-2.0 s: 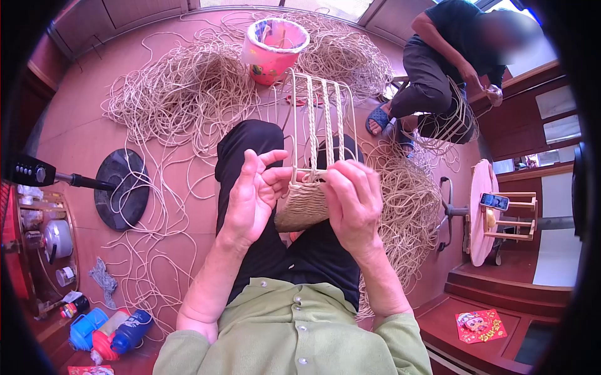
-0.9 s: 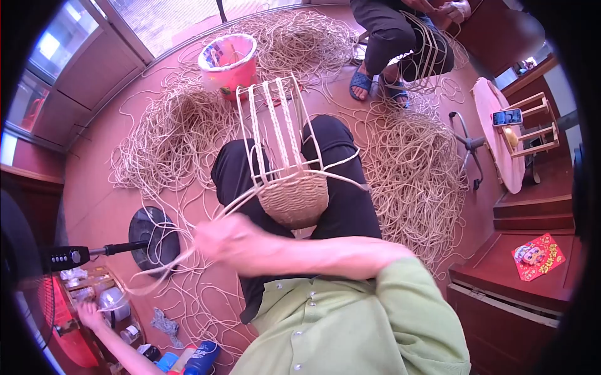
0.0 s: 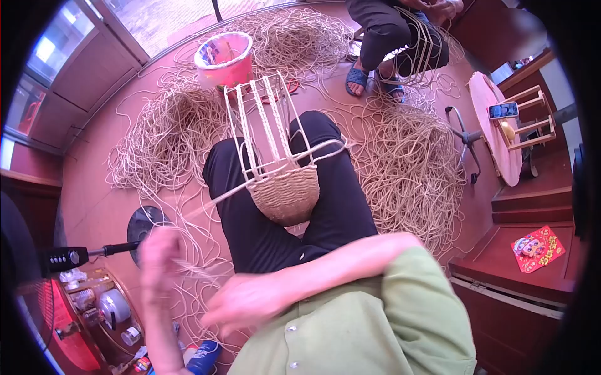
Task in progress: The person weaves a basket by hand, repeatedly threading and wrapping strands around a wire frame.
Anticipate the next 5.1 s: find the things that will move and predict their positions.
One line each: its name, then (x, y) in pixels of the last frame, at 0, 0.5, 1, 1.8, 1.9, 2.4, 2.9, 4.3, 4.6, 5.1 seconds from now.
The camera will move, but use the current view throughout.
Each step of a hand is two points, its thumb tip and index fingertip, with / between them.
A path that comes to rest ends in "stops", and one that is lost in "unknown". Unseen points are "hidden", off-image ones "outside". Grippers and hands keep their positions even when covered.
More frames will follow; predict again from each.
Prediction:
partly woven wire-frame basket: (274, 159) (275, 147) (268, 159) (267, 167) (266, 167) (264, 165) (275, 163) (264, 162) (268, 161) (272, 158)
long beige weaving strand: (216, 201) (233, 202) (187, 223) (225, 183) (220, 181) (219, 178) (235, 177) (216, 204) (149, 269) (338, 223)
left hand: (166, 234)/(171, 229) (165, 233)/(158, 222) (127, 256)/(128, 260) (239, 194)/(233, 193) (235, 193)/(229, 193) (230, 195)/(231, 185) (245, 197)/(251, 190) (223, 198)/(193, 159) (41, 287)/(57, 303) (139, 233)/(140, 238)
right hand: (229, 333)/(220, 323) (322, 154)/(311, 147) (312, 166)/(307, 157) (311, 171)/(307, 164) (305, 171)/(299, 164) (299, 183)/(298, 160) (294, 191)/(279, 177) (242, 202)/(237, 185) (273, 247)/(251, 200) (449, 191)/(448, 180)

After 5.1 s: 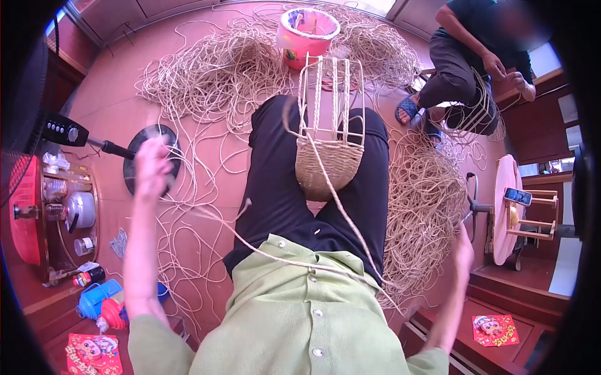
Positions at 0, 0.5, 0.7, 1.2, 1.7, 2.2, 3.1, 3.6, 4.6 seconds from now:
partly woven wire-frame basket: (331, 131) (328, 132) (328, 133) (338, 138) (338, 138) (319, 142) (341, 131) (360, 127) (354, 122)
long beige weaving strand: (347, 220) (364, 179) (364, 194) (372, 189) (349, 211) (296, 276) (281, 265) (334, 165) (345, 254)
left hand: (162, 136)/(160, 142) (277, 135)/(284, 130) (299, 134)/(305, 138) (294, 135)/(299, 138) (314, 220)/(322, 208) (278, 167)/(290, 166) (323, 140)/(332, 142) (346, 233)/(356, 213) (329, 143)/(327, 137)
right hand: (455, 234)/(456, 225) (461, 281)/(462, 277) (452, 249)/(457, 227) (410, 206)/(399, 222) (358, 230)/(364, 204) (335, 174)/(334, 167) (340, 151)/(341, 139) (363, 234)/(367, 229) (384, 126)/(335, 142)

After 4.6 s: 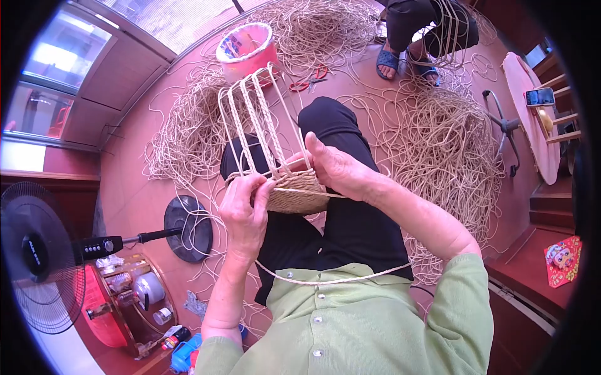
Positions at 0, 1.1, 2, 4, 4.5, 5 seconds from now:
partly woven wire-frame basket: (272, 155) (285, 151) (289, 146) (270, 162) stops
long beige weaving strand: (324, 281) (341, 271) (349, 274) (380, 215) (399, 136) (342, 234)
left hand: (269, 182)/(262, 180) (262, 197)/(259, 191) (295, 175)/(302, 152) (263, 215)/(261, 188) (232, 198)/(241, 185) (253, 199)/(259, 192)
right hand: (311, 135)/(284, 171) (308, 147)/(282, 181) (302, 167)/(290, 177) (486, 138)/(492, 128) (482, 119)/(477, 117) (365, 176)/(366, 173)

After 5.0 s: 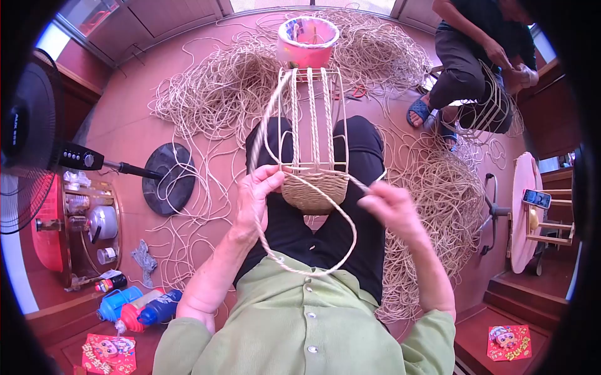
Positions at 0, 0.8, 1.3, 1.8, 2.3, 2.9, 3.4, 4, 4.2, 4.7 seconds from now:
partly woven wire-frame basket: (314, 152) (319, 151) (309, 155) (302, 155) (315, 156) (315, 156) (340, 158) (333, 154) stops
long beige weaving strand: (349, 239) (410, 203) (358, 178) (362, 174) (375, 179) (346, 248) (377, 180) (360, 172) (355, 172) (350, 173)
left hand: (282, 174)/(289, 170) (280, 176)/(288, 168) (273, 177)/(282, 174) (266, 176)/(268, 166) (347, 247)/(356, 235) (322, 211)/(322, 203) (300, 164)/(306, 155) (346, 170)/(351, 165) stops
right hand: (385, 197)/(385, 195) (459, 215)/(460, 218) (360, 186)/(367, 177) (390, 162)/(383, 175) (351, 246)/(353, 237) (348, 214)/(344, 199) (388, 186)/(392, 173) (362, 181)/(366, 175) (358, 181)/(363, 175) (353, 183)/(356, 174)

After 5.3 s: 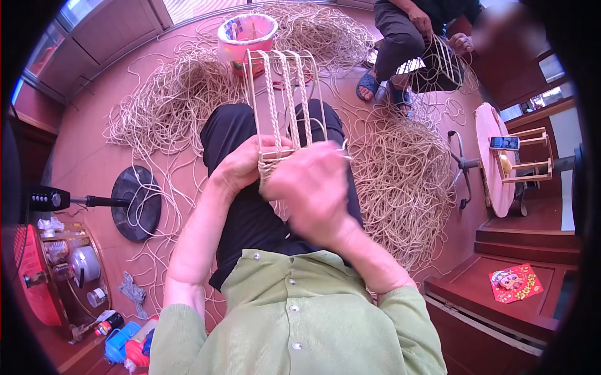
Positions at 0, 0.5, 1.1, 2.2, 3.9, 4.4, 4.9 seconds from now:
partly woven wire-frame basket: (286, 131) (283, 140) (280, 135) (277, 136) (267, 137) stops
long beige weaving strand: (338, 154) (297, 191) (277, 158) (174, 193) (195, 178) (233, 180) (212, 189)
left hand: (286, 147)/(292, 150) (266, 148)/(280, 154) (268, 154)/(275, 153) (55, 235)/(55, 231) (119, 215)/(125, 216) (211, 191)/(214, 188) (169, 195)/(165, 184)
right hand: (280, 194)/(279, 188) (295, 167)/(287, 152) (285, 164)/(281, 155) (327, 176)/(320, 170) (312, 164)/(309, 156) (315, 178)/(306, 164) (313, 169)/(315, 154)

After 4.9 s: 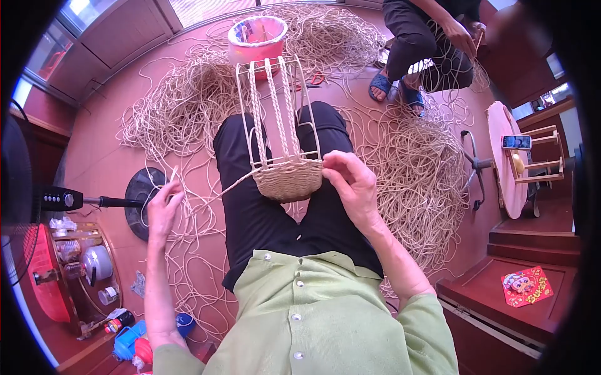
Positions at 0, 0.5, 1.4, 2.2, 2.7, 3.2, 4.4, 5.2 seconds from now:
partly woven wire-frame basket: (282, 142) (278, 146) (284, 141) (286, 139) (302, 137) (286, 131) (277, 134) (282, 133)
long beige weaving strand: (225, 190) (242, 159) (239, 203) (262, 187) (273, 205) (277, 187) (278, 169) (315, 204)
left hand: (182, 196)/(179, 186) (242, 176)/(246, 169) (215, 205)/(229, 195) (251, 184)/(256, 176) (283, 165)/(289, 162) (287, 256)/(293, 229) (270, 178)/(274, 169) (322, 236)/(336, 237)
right hand: (326, 170)/(328, 156) (315, 167)/(309, 157) (257, 211)/(247, 202) (277, 190)/(268, 177) (294, 200)/(287, 185) (321, 259)/(315, 260) (290, 154)/(281, 165) (322, 191)/(322, 172)

